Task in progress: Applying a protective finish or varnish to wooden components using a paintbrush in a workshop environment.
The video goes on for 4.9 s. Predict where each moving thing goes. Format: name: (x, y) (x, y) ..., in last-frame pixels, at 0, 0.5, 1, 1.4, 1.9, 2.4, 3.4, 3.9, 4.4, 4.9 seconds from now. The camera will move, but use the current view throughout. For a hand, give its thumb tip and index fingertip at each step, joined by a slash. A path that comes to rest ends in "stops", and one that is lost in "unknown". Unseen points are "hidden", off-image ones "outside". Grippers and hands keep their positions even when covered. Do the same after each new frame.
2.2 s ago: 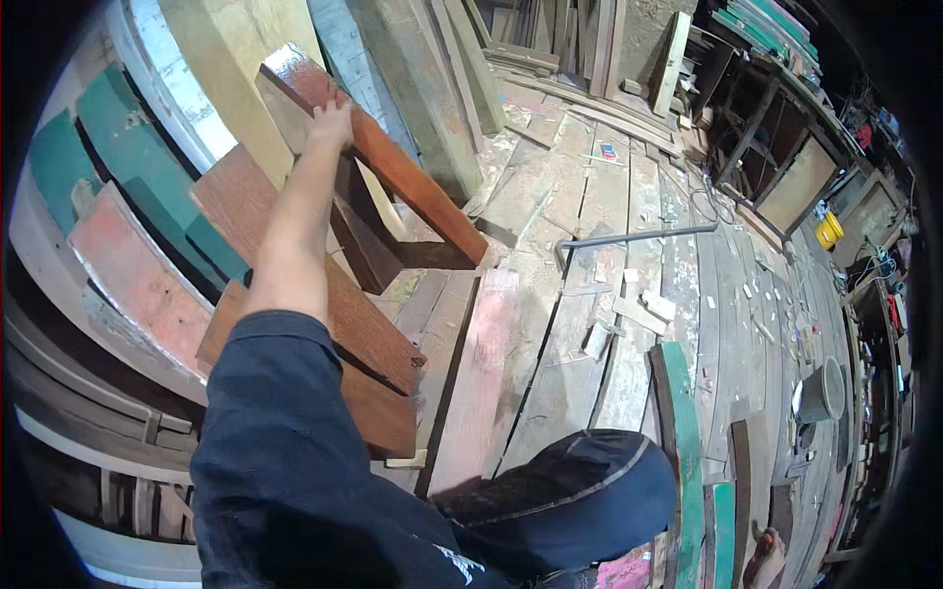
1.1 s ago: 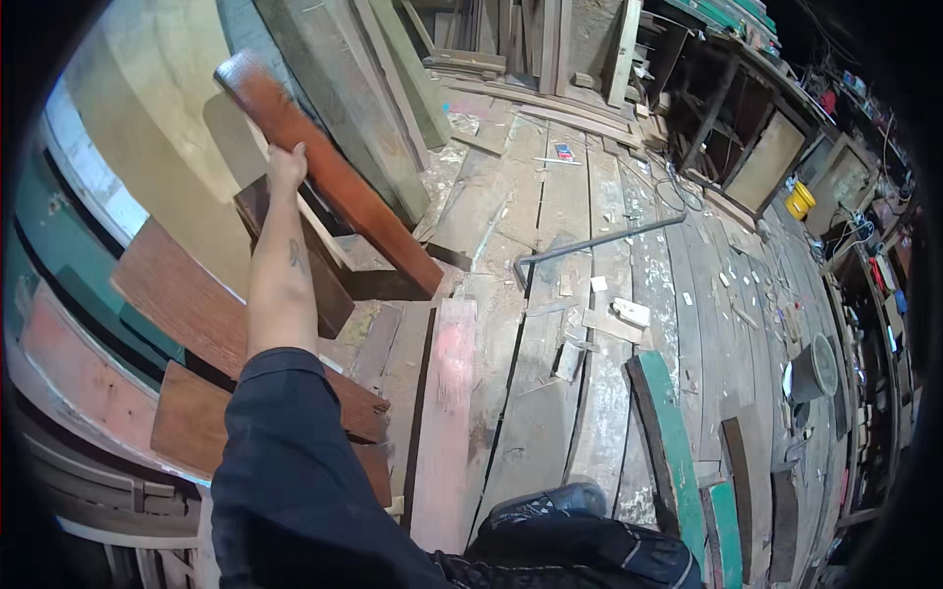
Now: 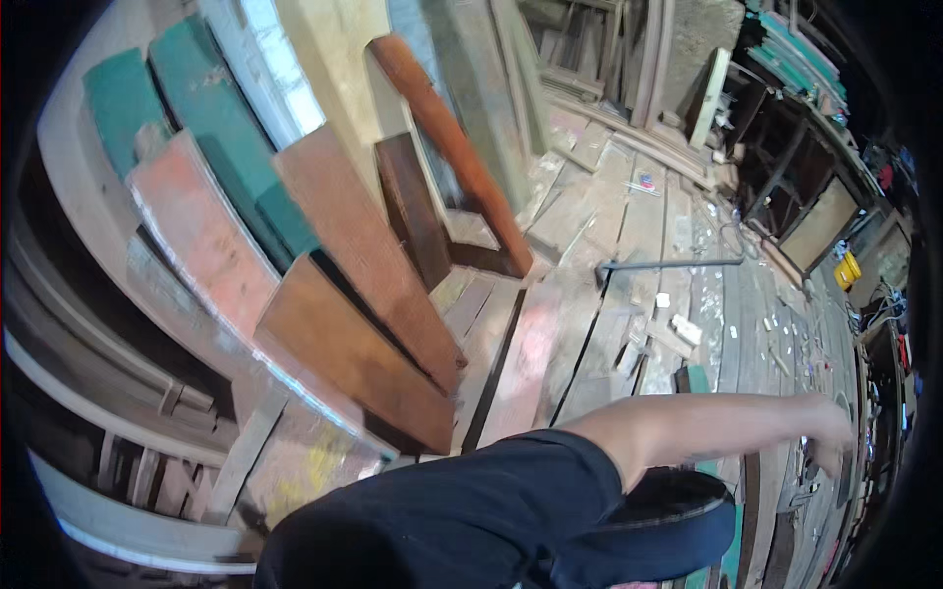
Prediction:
light brown wooden plank: hidden hidden hidden outside outside hidden outside outside (761, 568) (722, 517)
left hand: (818, 471)/(825, 448) (786, 490)/(799, 477) outside outside outside outside unknown

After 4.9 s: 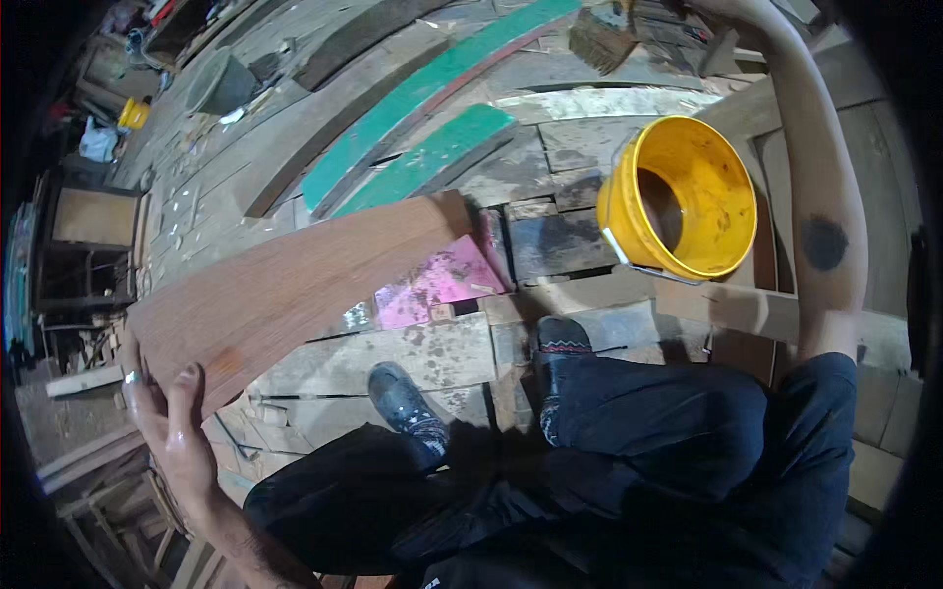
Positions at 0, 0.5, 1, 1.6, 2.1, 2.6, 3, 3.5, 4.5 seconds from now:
light brown wooden plank: (287, 287) (291, 290) (304, 305) (301, 294) (305, 312) (312, 313) (344, 305) (461, 236) (479, 240)
paintbrush with red-tipped handle: (619, 27) (683, 160) (651, 191) (649, 191) (670, 156) (685, 132) (725, 121) (697, 117) (438, 261)
left hand: (175, 377)/(132, 325) (156, 363)/(131, 320) (146, 369)/(128, 327) (119, 351)/(128, 311) (137, 359)/(155, 330) (173, 359)/(180, 344) (205, 385)/(206, 361) (344, 296)/(340, 286) (356, 314)/(366, 295)
right hand: outside (678, 132)/(695, 145) (662, 186)/(664, 186) (651, 197)/(654, 195) (679, 133)/(688, 139) (714, 110)/(711, 116) (762, 100)/(753, 102) (748, 93)/(731, 88) (476, 196)/(470, 205)

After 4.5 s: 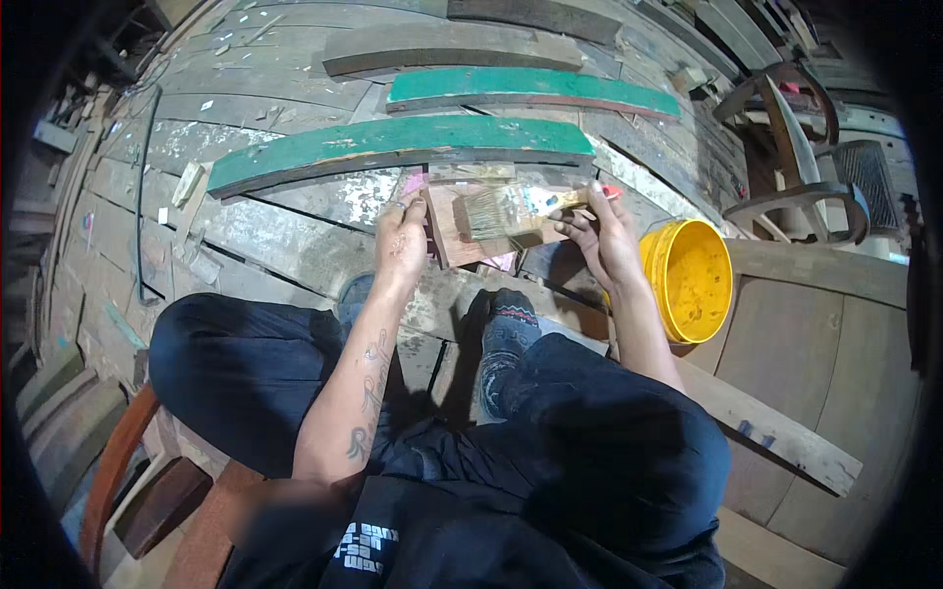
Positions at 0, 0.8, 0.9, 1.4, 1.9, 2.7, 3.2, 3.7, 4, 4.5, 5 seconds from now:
paintbrush with red-tipped handle: (530, 206) (581, 206) (603, 201) (561, 194) (592, 212) (597, 222) (581, 236) (557, 195) (574, 190) (532, 177) (519, 165)
left hand: (419, 201)/(430, 194) (408, 189)/(416, 187) (412, 185)/(418, 182) (422, 172)/(423, 170) (410, 180)/(414, 178) (404, 175)/(411, 183) (398, 173)/(405, 186) (398, 174)/(401, 188) (391, 175)/(402, 190) (385, 178)/(401, 187) (379, 179)/(411, 188)
right hand: (601, 183)/(583, 186) (623, 195)/(613, 198) (633, 193)/(627, 196) (620, 181)/(607, 183) (606, 209)/(609, 206) (607, 224)/(611, 221) (618, 239)/(613, 235) (580, 191)/(586, 189) (611, 181)/(604, 187) (541, 177)/(550, 168) (572, 154)/(563, 157)

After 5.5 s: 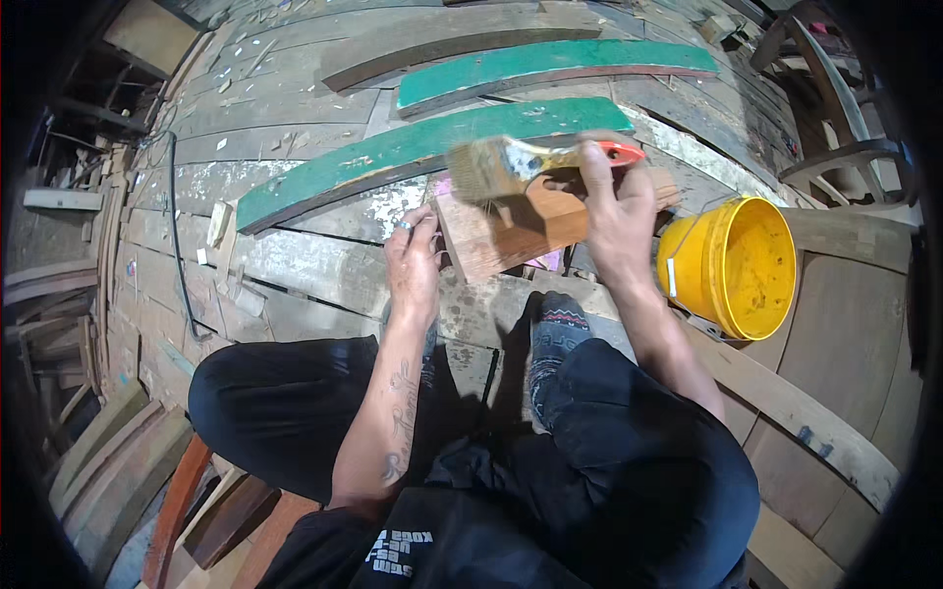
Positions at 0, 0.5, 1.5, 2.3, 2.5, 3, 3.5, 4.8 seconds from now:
light brown wooden plank: (545, 216) (543, 217) (541, 219) (546, 219) (538, 222) (547, 218) (548, 223) (412, 242)
paintbrush with red-tipped handle: (530, 161) (511, 210) (523, 210) (537, 242) (590, 215) (573, 237) (531, 192) (551, 188)
left hand: (427, 211)/(440, 203) (395, 212)/(437, 204) (407, 212)/(434, 206) (405, 211)/(434, 210) (407, 214)/(433, 214) (406, 213)/(433, 213) (409, 210)/(435, 213) (254, 283)/(252, 258)
right hand: (586, 148)/(577, 144) (551, 254)/(535, 233) (584, 174)/(571, 172) (597, 208)/(590, 207) (629, 200)/(625, 197) (619, 232)/(615, 220) (593, 168)/(586, 167) (618, 169)/(602, 171)

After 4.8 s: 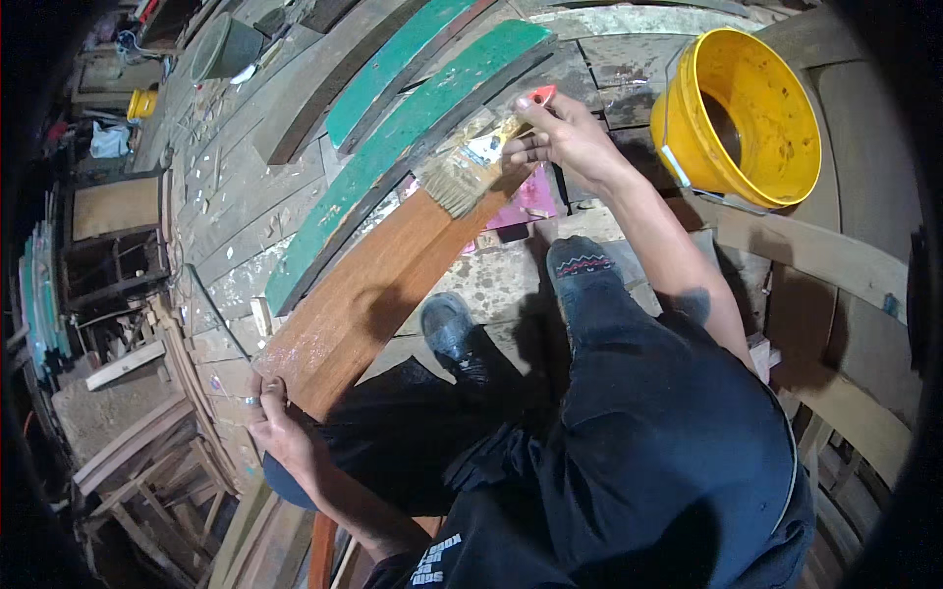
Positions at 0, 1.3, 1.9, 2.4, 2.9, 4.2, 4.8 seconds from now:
light brown wooden plank: (386, 272) (398, 250) (404, 243) (405, 242) (394, 255) (397, 254) (386, 254)
paintbrush with red-tipped handle: (483, 152) (553, 152) (569, 110) (546, 92) (512, 112) (567, 150) (480, 177)
left hand: (272, 375)/(267, 354) (275, 361)/(254, 339) (270, 358)/(255, 338) (272, 358)/(262, 340) (262, 360)/(260, 336) (264, 360)/(258, 335) (258, 351)/(252, 329)
right hand: (535, 94)/(528, 102) (572, 150)/(572, 145) (582, 104)/(586, 102) (550, 82)/(555, 82) (514, 102)/(516, 97) (604, 138)/(598, 136) (488, 173)/(494, 162)

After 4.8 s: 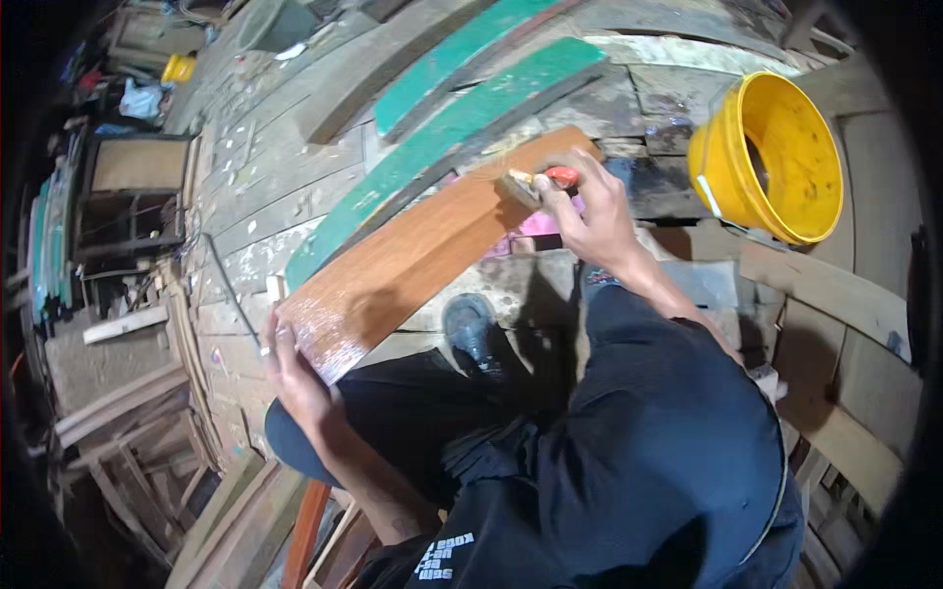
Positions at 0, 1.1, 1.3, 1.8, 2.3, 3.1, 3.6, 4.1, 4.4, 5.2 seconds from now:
light brown wooden plank: (424, 247) (376, 207) (369, 222) (396, 233) (364, 232) (452, 195) (450, 194) (416, 199) (398, 204) (399, 210)
paintbrush with red-tipped handle: (533, 183) (603, 166) (573, 163) (596, 73) (840, 142) (756, 156) (768, 143) (797, 125) (761, 54) (329, 108)
left hand: (280, 327)/(276, 305) (247, 210)/(243, 187) (253, 230)/(247, 203) (285, 256)/(272, 218) (255, 256)/(233, 226) (241, 262)/(224, 222) (246, 262)/(238, 230) (267, 244)/(257, 211) stops
right hand: (542, 180)/(548, 170) (629, 162)/(624, 153) (596, 153)/(593, 145) (681, 65)/(661, 44) (864, 147)/(859, 133) (759, 148)/(762, 143) (779, 130)/(782, 126) (830, 135)/(828, 127) (839, 106)/(827, 81) (453, 16)/(417, 6)

